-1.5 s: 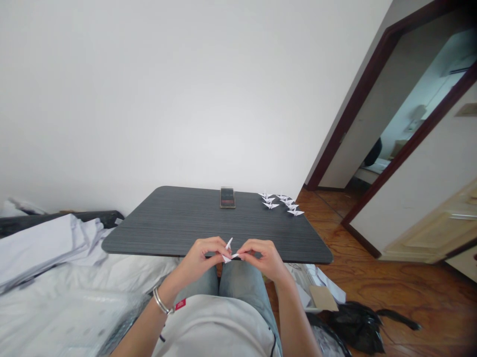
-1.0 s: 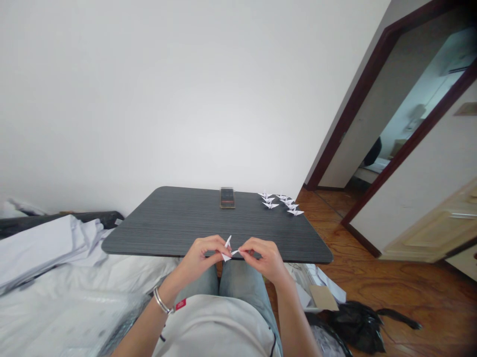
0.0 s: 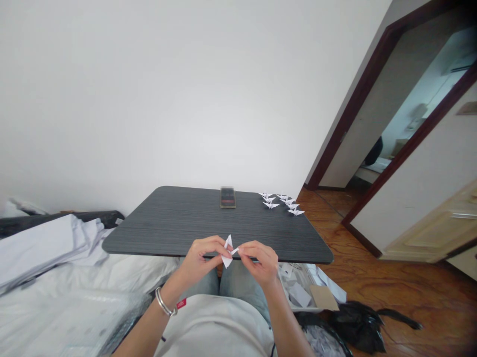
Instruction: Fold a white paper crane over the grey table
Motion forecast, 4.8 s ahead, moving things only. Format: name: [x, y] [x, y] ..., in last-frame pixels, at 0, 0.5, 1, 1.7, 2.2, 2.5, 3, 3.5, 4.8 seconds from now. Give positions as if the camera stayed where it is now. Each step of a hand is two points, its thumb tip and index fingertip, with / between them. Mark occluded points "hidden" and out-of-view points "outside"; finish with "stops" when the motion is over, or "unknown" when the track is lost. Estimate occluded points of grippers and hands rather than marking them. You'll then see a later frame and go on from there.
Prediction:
left hand: [228, 256]/[232, 261] [225, 254]/[232, 260] [225, 254]/[233, 259] [224, 253]/[232, 258] [225, 252]/[231, 255] [225, 250]/[230, 253] [225, 250]/[230, 252] [226, 248]/[231, 251] [227, 254]/[232, 263]
right hand: [242, 253]/[238, 258] [239, 250]/[238, 252] [238, 249]/[238, 253] [238, 249]/[240, 254] [239, 244]/[244, 238] [239, 242]/[235, 243] [237, 245]/[233, 244] [237, 242]/[233, 243] [241, 234]/[242, 247]

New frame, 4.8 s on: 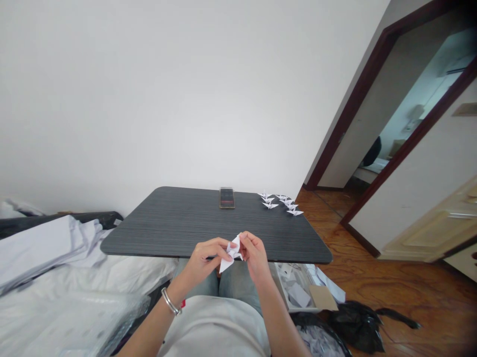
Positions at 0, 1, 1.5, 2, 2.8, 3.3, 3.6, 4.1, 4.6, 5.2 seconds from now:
white paper crane: [231, 253] [233, 244] [232, 246] [230, 246] [230, 244] [228, 256] [228, 258] [224, 253] [221, 256] [224, 261]
left hand: [227, 255]/[232, 264] [230, 244]/[223, 258] [228, 244]/[222, 257] [227, 243]/[220, 256] [225, 241]/[218, 255] [227, 250]/[229, 246] [229, 253]/[226, 256] [223, 246]/[220, 252] [221, 245]/[219, 254] [226, 254]/[226, 262]
right hand: [241, 234]/[241, 247] [239, 235]/[241, 245] [238, 237]/[242, 245] [242, 238]/[246, 248] [241, 237]/[247, 250] [234, 243]/[242, 255] [232, 246]/[240, 256] [238, 243]/[234, 236] [235, 247]/[235, 252] [237, 250]/[234, 249]

